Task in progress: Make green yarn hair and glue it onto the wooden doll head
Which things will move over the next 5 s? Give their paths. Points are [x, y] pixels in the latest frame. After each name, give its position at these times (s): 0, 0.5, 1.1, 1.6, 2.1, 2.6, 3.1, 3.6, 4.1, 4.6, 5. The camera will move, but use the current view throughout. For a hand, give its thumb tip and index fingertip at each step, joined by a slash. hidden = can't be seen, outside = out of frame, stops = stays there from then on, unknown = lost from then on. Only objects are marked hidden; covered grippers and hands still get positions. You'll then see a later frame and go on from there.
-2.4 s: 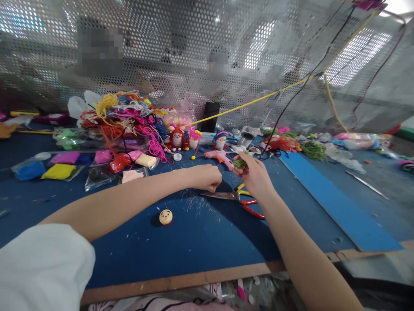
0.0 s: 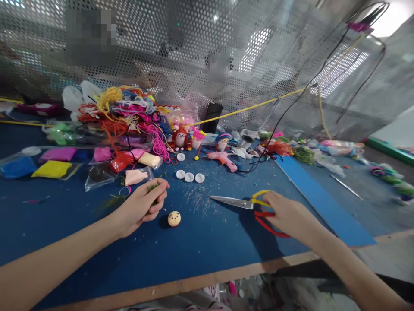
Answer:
scissors with red and yellow handles: [251, 205] [260, 216] [258, 217] [259, 220] [257, 216] [256, 219] [275, 200] [256, 217] [257, 208] [258, 198] [234, 219]
right hand: [265, 211]/[262, 206] [255, 221]/[272, 221] [253, 220]/[269, 226] [259, 223]/[270, 236] [249, 221]/[266, 224] [252, 220]/[270, 227] [260, 204]/[279, 218] [248, 221]/[270, 224] unknown

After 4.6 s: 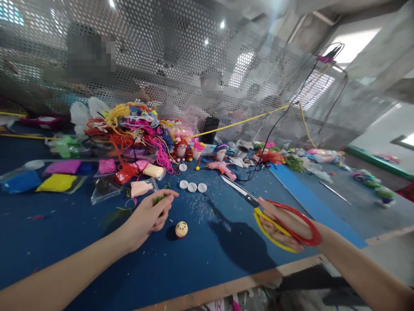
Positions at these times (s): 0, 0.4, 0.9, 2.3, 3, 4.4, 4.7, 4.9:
scissors with red and yellow handles: [258, 206] [238, 225] [250, 225] [244, 204] [245, 199] stops
green yarn bundle: [158, 200] [166, 203] [154, 194] [165, 204] [156, 197] [160, 196] stops
left hand: [177, 195]/[177, 197] [189, 201]/[189, 199] [175, 189]/[175, 193] [168, 196]/[172, 187] [165, 187]/[170, 190] stops
right hand: [258, 198]/[270, 229] [236, 224]/[256, 250] [245, 237]/[257, 241] [242, 219]/[236, 220] [218, 155]/[217, 158] [207, 141]/[214, 138] [214, 138]/[218, 141] [220, 137]/[219, 142]

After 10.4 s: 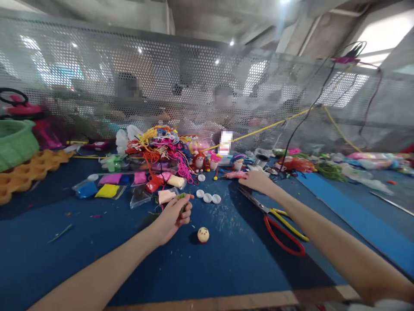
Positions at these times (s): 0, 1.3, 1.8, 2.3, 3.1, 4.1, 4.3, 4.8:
green yarn bundle: [182, 204] [193, 232] [183, 201] [184, 203] [189, 205] [204, 211] stops
green yarn bundle: hidden hidden hidden hidden hidden [184, 202] [181, 200] [175, 207]
wooden doll head with painted face: [203, 235] [204, 233] [200, 225] stops
pink hot glue gun: [238, 175] [242, 168] [237, 177] [241, 176] [236, 185] [235, 189] stops
left hand: [193, 195]/[192, 200] [203, 244]/[204, 230] [185, 199]/[191, 195] [189, 202]/[190, 193] [194, 204]/[190, 192] [192, 204]/[191, 200] [189, 201]/[187, 200] [189, 203]/[187, 195]
right hand: [239, 180]/[246, 184] [240, 180]/[246, 170] [236, 186]/[241, 183] [239, 186]/[244, 182] [238, 188]/[239, 185] [203, 208]/[202, 213] [205, 207]/[203, 210] [206, 207]/[204, 213]

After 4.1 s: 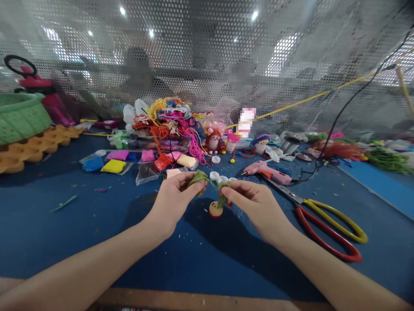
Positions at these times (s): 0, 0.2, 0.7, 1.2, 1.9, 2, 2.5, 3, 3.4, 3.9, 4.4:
green yarn bundle: [223, 193] [225, 190] [226, 193] [220, 199] [219, 204] [219, 205] [221, 204] [205, 187] [199, 194] [200, 187] [206, 208]
green yarn bundle: [198, 178] [193, 177] [186, 183] stops
wooden doll head with painted face: [215, 209] [215, 209] [215, 209] [215, 209] [215, 209] [215, 209] [215, 209] [215, 209] [221, 194] [224, 191] [222, 200]
left hand: [207, 183]/[206, 179] [203, 180]/[200, 180] [203, 181]/[201, 172] [222, 199]/[217, 196] [219, 197]/[220, 193] [220, 197]/[221, 193] [227, 202]/[229, 216] [212, 182]/[212, 192] [206, 183]/[208, 180] [203, 184]/[202, 184] [217, 191]/[221, 199]
right hand: [221, 189]/[220, 196] [224, 188]/[221, 191] [226, 187]/[223, 195] [222, 198]/[220, 200] [220, 198]/[219, 210] [220, 200]/[217, 210] [221, 204]/[220, 207] [215, 218]/[215, 193] [223, 199]/[220, 188] [223, 198]/[223, 185] [219, 206]/[220, 193]

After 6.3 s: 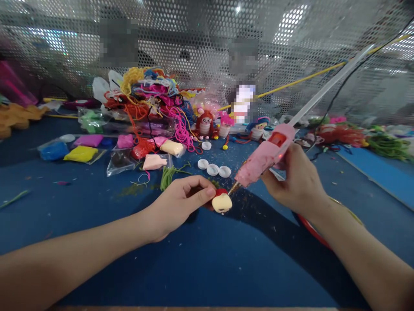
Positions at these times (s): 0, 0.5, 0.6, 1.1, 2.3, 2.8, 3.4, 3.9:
wooden doll head with painted face: [222, 202] [222, 206] [222, 206] [223, 208] stops
pink hot glue gun: [266, 156] [260, 159] [258, 160] [257, 160] [258, 158] [262, 157] stops

